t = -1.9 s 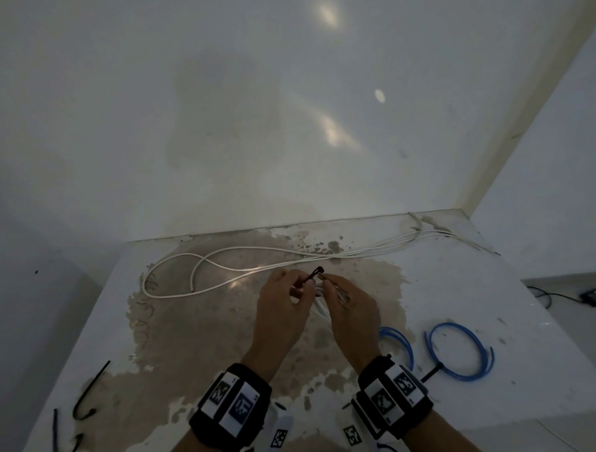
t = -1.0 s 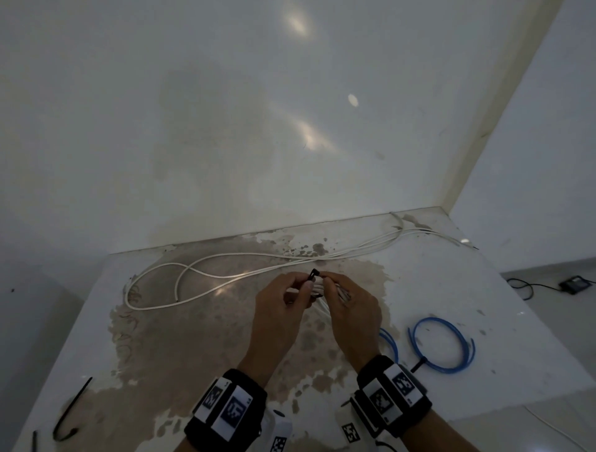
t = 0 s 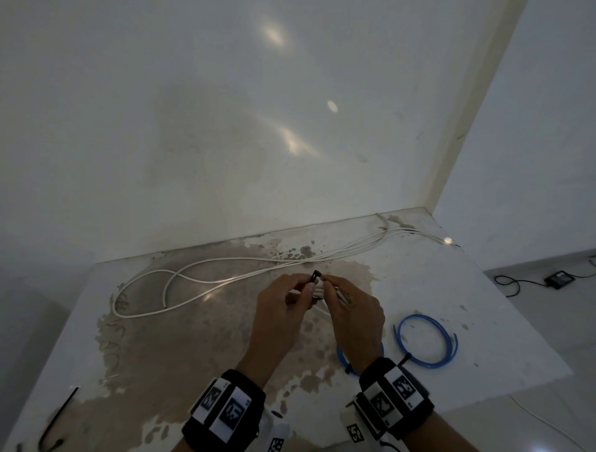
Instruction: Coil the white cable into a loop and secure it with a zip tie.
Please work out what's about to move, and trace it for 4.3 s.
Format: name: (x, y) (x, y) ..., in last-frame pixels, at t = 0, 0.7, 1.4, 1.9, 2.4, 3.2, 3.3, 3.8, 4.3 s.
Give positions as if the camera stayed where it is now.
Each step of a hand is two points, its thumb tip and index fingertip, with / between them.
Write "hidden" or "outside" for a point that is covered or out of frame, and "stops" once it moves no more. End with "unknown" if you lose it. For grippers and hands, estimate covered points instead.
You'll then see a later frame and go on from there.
thick white cable coil: (319, 295) (317, 298) (314, 310) (317, 309) (310, 333) (314, 333) (313, 333) (316, 335) (329, 296)
black zip tie: (315, 276) (313, 281) (312, 295) (311, 303) (309, 312) (315, 296) (310, 304) (313, 301) (315, 284)
left hand: (310, 285)/(314, 279) (311, 285)/(314, 277) (311, 289)/(316, 295) (303, 294)/(304, 295) (305, 295)/(303, 300) (312, 293)/(312, 279) (311, 291)/(317, 287) (310, 281)/(319, 281) (302, 267)/(309, 271)
right hand: (330, 281)/(323, 275) (329, 288)/(322, 280) (317, 294)/(315, 289) (320, 294)/(314, 293) (315, 300)/(303, 294) (323, 295)/(312, 296) (321, 297)/(308, 297) (321, 300)/(313, 308) (320, 287)/(315, 279)

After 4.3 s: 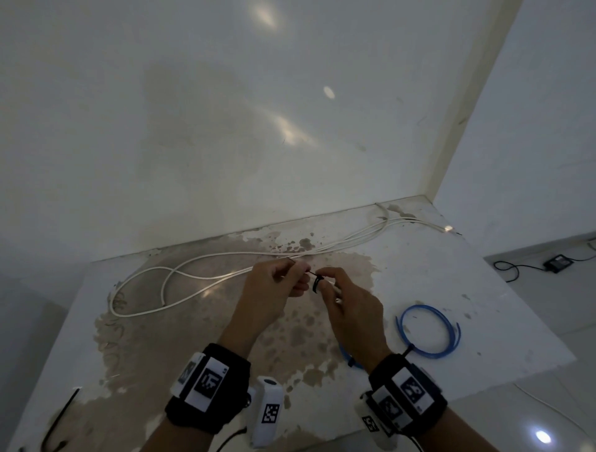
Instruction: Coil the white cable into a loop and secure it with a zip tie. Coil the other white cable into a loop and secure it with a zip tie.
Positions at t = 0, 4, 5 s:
thick white cable coil: (331, 292) (301, 348) (301, 348)
short white cable: (251, 253) hidden (258, 182)

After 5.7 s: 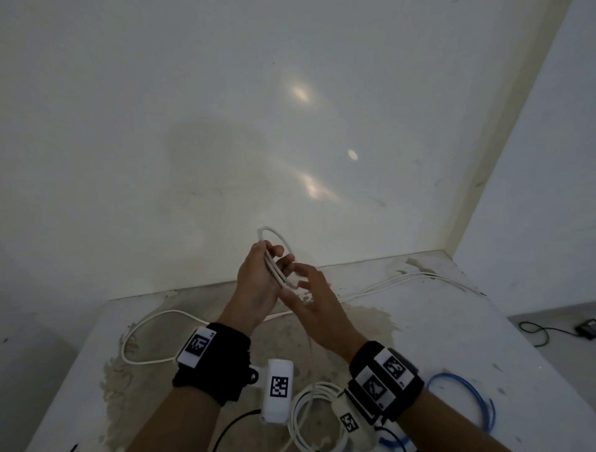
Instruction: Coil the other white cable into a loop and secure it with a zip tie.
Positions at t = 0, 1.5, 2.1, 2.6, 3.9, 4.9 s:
short white cable: (276, 264) (270, 276) (320, 292) (321, 316) (345, 295) (304, 335)
left hand: (265, 243)/(273, 249) (267, 252)/(282, 264) (296, 261)/(309, 270) (297, 271)/(320, 297) (312, 272)/(331, 271) (281, 295)/(298, 291)
right hand: (286, 287)/(290, 273) (289, 295)/(280, 298) (345, 261)/(319, 278) (341, 287)/(322, 271) (376, 282)/(361, 258) (315, 312)/(325, 283)

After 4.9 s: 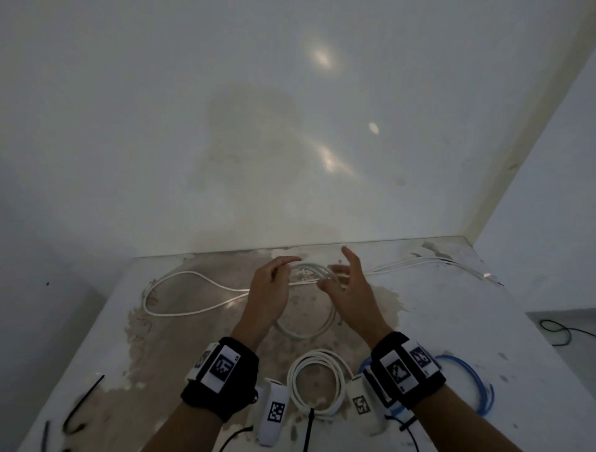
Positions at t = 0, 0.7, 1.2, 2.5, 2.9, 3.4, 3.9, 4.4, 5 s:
short white cable: (306, 300) (243, 337) (235, 342) (294, 305) (299, 299) (308, 326) (312, 319) (309, 314) (311, 310)
black zip tie: (80, 404) (80, 404) (75, 393) (304, 284) (318, 277) (330, 274) (329, 267) (308, 285) (310, 282)
left hand: (287, 261)/(303, 258) (154, 359)/(162, 357) (87, 419)/(92, 418) (278, 297)/(285, 291) (288, 291)/(292, 281) (299, 280)/(301, 297) (302, 267)/(314, 275) (300, 267)/(305, 273) (303, 266)/(309, 270)
right hand: (319, 279)/(332, 253) (256, 306)/(259, 322) (250, 312)/(243, 327) (303, 296)/(295, 282) (311, 290)/(305, 281) (327, 282)/(318, 278) (333, 272)/(320, 269) (324, 271)/(312, 259) (324, 269)/(316, 262)

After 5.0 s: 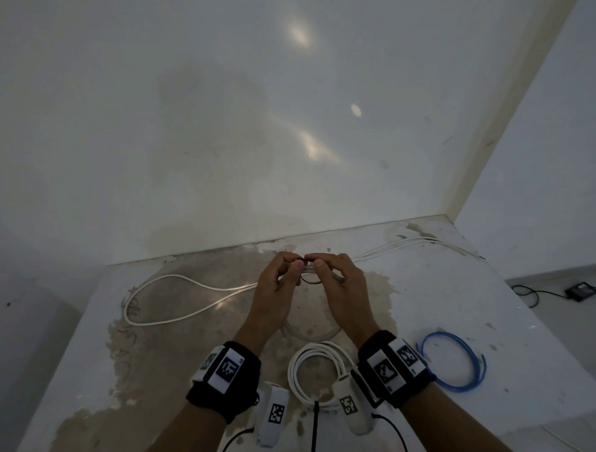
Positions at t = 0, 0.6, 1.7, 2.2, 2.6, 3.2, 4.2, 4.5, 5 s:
short white cable: (311, 306) (316, 309) (319, 320) (322, 318) (317, 322) (326, 314) (318, 286) (316, 288) (276, 326)
black zip tie: (310, 278) (318, 277) (324, 288) (317, 274) (302, 273) (309, 262) (308, 300) (291, 339) (279, 364)
left hand: (299, 261)/(305, 265) (309, 268)/(308, 270) (310, 275)/(315, 274) (292, 263)/(296, 265) (284, 253)/(293, 259) (277, 237)/(283, 242) (298, 294)/(295, 317) (286, 285)/(305, 316) (232, 316)/(248, 336)
right hand: (320, 262)/(311, 255) (328, 267)/(323, 266) (328, 276)/(319, 278) (335, 282)/(329, 285) (319, 278)/(310, 280) (326, 274)/(325, 278) (315, 303)/(314, 301) (304, 334)/(300, 334) (302, 328)/(310, 317)

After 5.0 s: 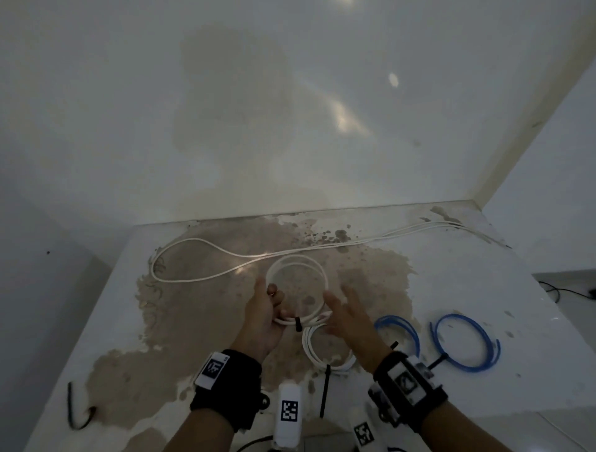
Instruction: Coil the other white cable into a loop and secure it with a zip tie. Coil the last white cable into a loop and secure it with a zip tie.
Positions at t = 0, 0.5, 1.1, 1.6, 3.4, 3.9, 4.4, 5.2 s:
short white cable: (297, 290) (256, 363) (253, 346) (257, 351) hidden hidden hidden hidden
black zip tie: (298, 324) (283, 391) (281, 372) (291, 391) hidden hidden hidden hidden
left hand: (256, 277)/(270, 296) (249, 336)/(257, 337) (241, 339)/(246, 327) (247, 340)/(252, 327) unknown
right hand: (323, 294)/(330, 285) (280, 335)/(285, 322) (284, 345)/(294, 356) (284, 364)/(286, 394) unknown

